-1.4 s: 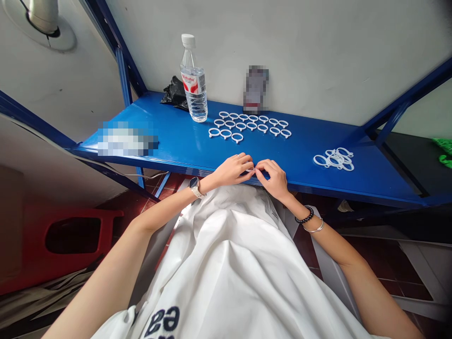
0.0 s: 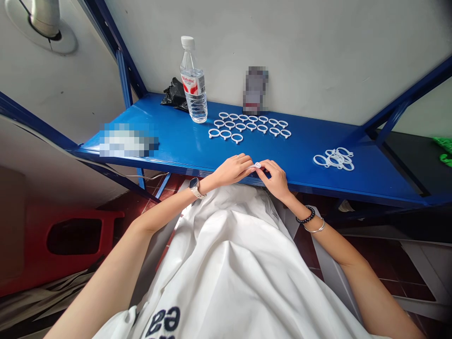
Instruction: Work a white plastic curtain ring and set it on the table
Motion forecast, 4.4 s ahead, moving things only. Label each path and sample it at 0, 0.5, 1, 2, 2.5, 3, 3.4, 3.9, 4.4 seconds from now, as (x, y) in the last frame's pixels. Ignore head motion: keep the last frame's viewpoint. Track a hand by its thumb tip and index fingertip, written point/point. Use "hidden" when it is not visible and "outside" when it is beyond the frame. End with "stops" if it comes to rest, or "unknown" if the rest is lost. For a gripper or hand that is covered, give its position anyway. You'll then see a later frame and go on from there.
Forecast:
left hand: (255, 170)/(252, 170) (253, 166)/(257, 159) (252, 166)/(258, 158) (257, 175)/(260, 160) (255, 174)/(261, 159) (257, 175)/(260, 159) (257, 176)/(258, 161) (257, 177)/(257, 161) (258, 178)/(255, 163)
right hand: (256, 168)/(255, 171) (260, 165)/(258, 167) (261, 165)/(260, 159) (262, 165)/(260, 165) (259, 166)/(261, 168) (261, 166)/(262, 168) (261, 166)/(258, 167) (260, 166)/(260, 170) (259, 167)/(259, 170)

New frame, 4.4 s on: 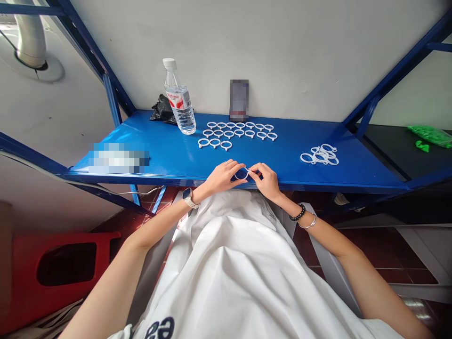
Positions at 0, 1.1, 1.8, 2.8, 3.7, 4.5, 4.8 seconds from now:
white plastic curtain ring: (242, 173) (242, 174) (242, 174) (241, 169) (238, 145) stops
white plastic curtain ring: (307, 157) (307, 157) (307, 157) (307, 157) (307, 157) (298, 157) (269, 158)
left hand: (248, 182)/(245, 167) (248, 182)/(244, 169) (248, 181)/(243, 169) (246, 175)/(246, 161) (240, 171)/(241, 164) stops
right hand: (248, 170)/(249, 174) (249, 170)/(250, 175) (249, 170)/(250, 175) (248, 168)/(248, 169) (244, 152)/(239, 150) (280, 165)/(284, 153) (262, 176)/(259, 160)

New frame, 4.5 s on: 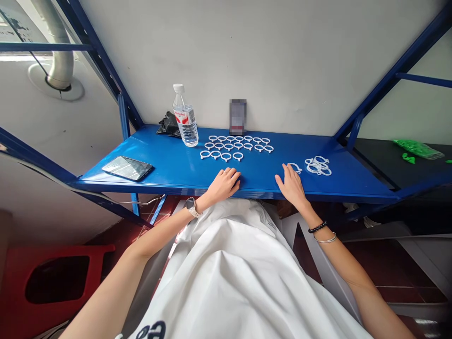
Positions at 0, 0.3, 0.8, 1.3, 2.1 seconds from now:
white plastic curtain ring: (293, 168) (266, 169) (247, 173) (243, 170) (243, 169)
left hand: (240, 181)/(240, 177) (240, 181)/(241, 174) (244, 184)/(248, 170) stops
right hand: (276, 175)/(280, 164) (260, 186)/(256, 170) (243, 199)/(237, 179) (242, 191)/(239, 173) (243, 189)/(240, 175)

